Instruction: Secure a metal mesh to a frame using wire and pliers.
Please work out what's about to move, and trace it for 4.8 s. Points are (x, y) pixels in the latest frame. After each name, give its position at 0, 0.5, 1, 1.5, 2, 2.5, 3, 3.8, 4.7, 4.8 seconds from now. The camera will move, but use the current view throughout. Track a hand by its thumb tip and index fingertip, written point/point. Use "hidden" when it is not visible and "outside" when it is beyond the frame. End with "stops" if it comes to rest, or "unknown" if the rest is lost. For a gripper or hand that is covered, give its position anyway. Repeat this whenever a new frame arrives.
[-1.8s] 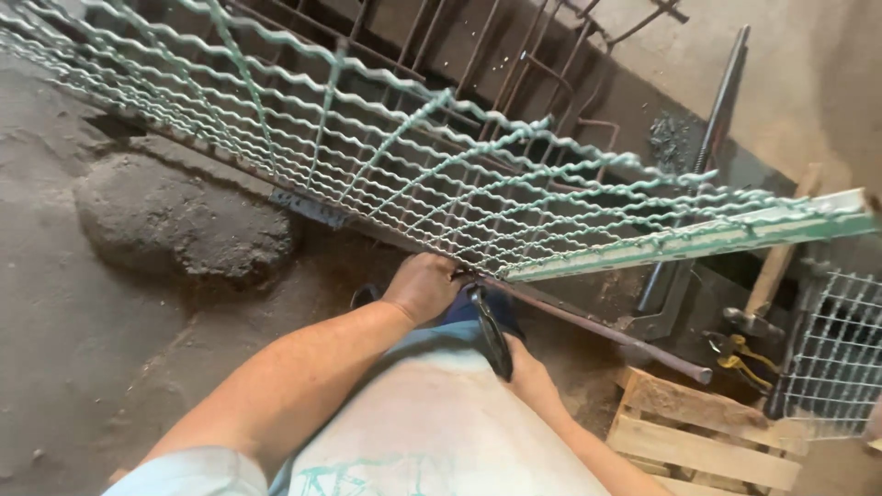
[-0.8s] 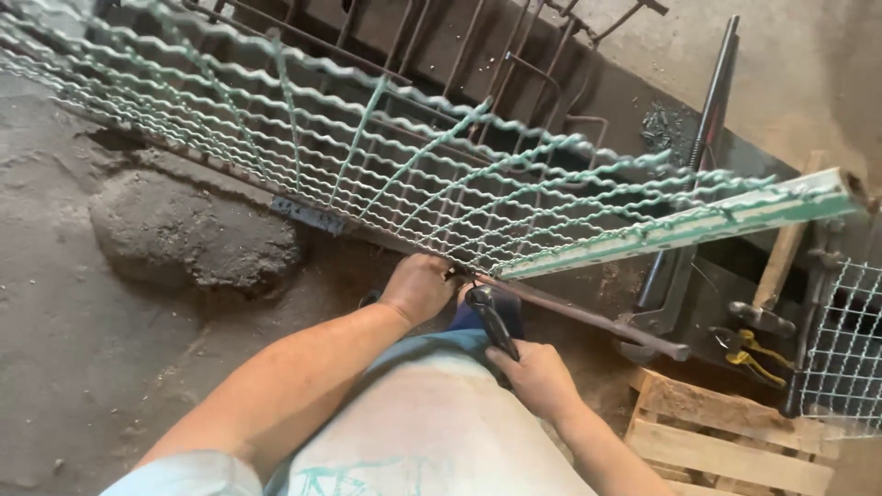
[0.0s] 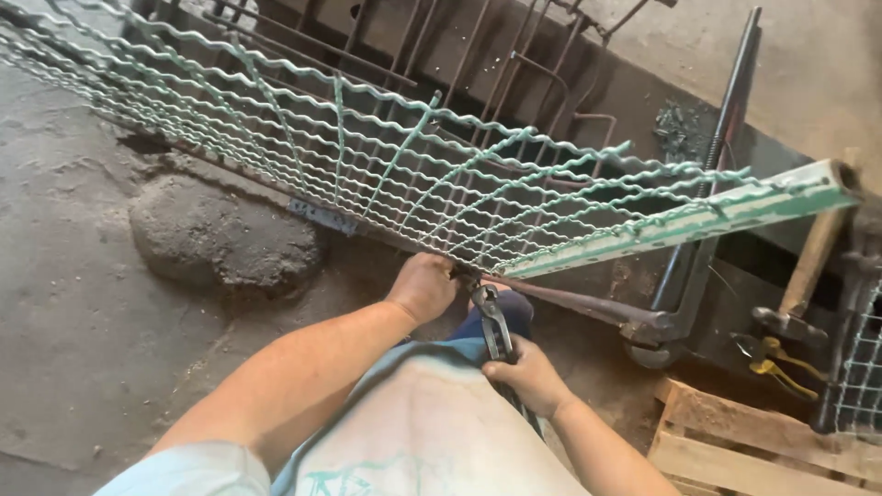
black long-handled pincers: (500, 343) (501, 342) (507, 342) (512, 348) (512, 353) (512, 356) (512, 358) (525, 368) (531, 357) (533, 358)
left hand: (460, 280)/(450, 283) (456, 280)/(456, 277) (462, 282)/(455, 280) (466, 276)/(455, 281) (458, 281)/(456, 276) (444, 296)/(444, 295) (513, 329)/(527, 334) (530, 314)/(518, 333) (527, 306)/(521, 328) (532, 307)/(525, 327)
right hand: (484, 370)/(488, 352) (490, 384)/(493, 355) (498, 373)/(519, 336) (501, 374)/(496, 364) (498, 377)/(486, 362) (496, 376)/(487, 365) (496, 378)/(500, 391) (534, 434)/(534, 401) (548, 422)/(550, 349) (555, 424)/(550, 350)

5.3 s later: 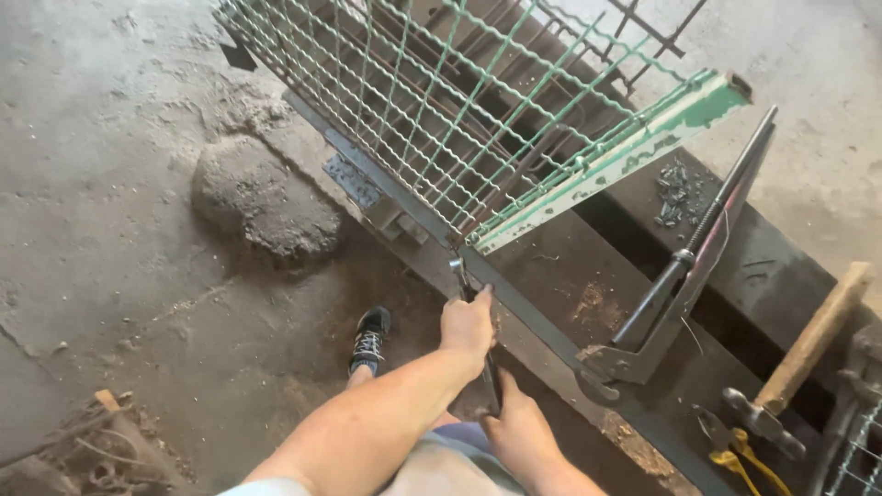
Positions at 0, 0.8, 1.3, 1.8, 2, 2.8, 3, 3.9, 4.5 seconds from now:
left hand: (489, 283)/(485, 306) (493, 308)/(484, 315) (497, 295)/(494, 316) (499, 285)/(488, 307) (496, 285)/(486, 307) (487, 291)/(478, 315) (492, 296)/(484, 311) (492, 301)/(497, 309) (488, 307)/(470, 314)
right hand: (484, 416)/(492, 369) (469, 387)/(482, 404) (472, 393)/(461, 405) (459, 401)/(497, 360) (472, 409)/(494, 364) (460, 423)/(468, 382) (463, 431)/(451, 377) (471, 423)/(470, 416) (461, 407)/(453, 396)

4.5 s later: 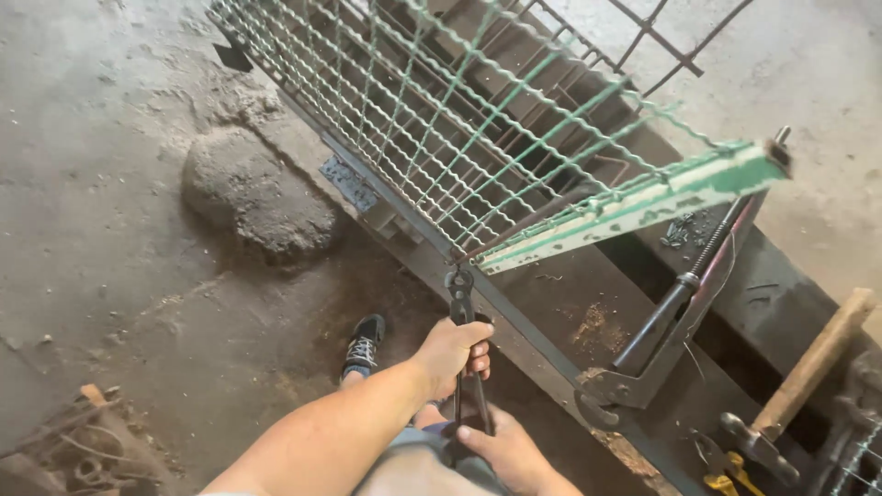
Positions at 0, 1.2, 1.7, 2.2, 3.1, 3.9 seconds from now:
black long-handled pincers: (467, 351) (462, 342) (460, 351) (457, 353) (442, 351) (441, 363)
left hand: (492, 330)/(474, 338) (475, 327)/(459, 334) (477, 320)/(467, 329) (481, 321)/(472, 333) (467, 324)/(461, 351) (446, 345)/(447, 363)
right hand: (463, 432)/(453, 417) (435, 423)/(488, 370) (440, 424)/(462, 405) (426, 421)/(474, 370) (409, 437)/(434, 370) (448, 385)/(450, 418)

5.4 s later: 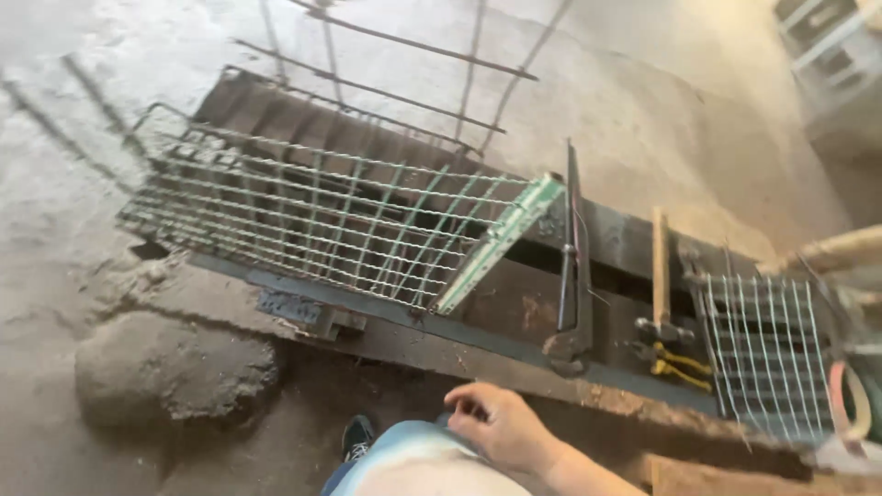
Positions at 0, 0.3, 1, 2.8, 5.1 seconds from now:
black long-handled pincers: hidden hidden (507, 303) (516, 272) (516, 272)
right hand: (453, 421)/(447, 401) (488, 460)/(484, 440) (645, 424)/(637, 410) unknown

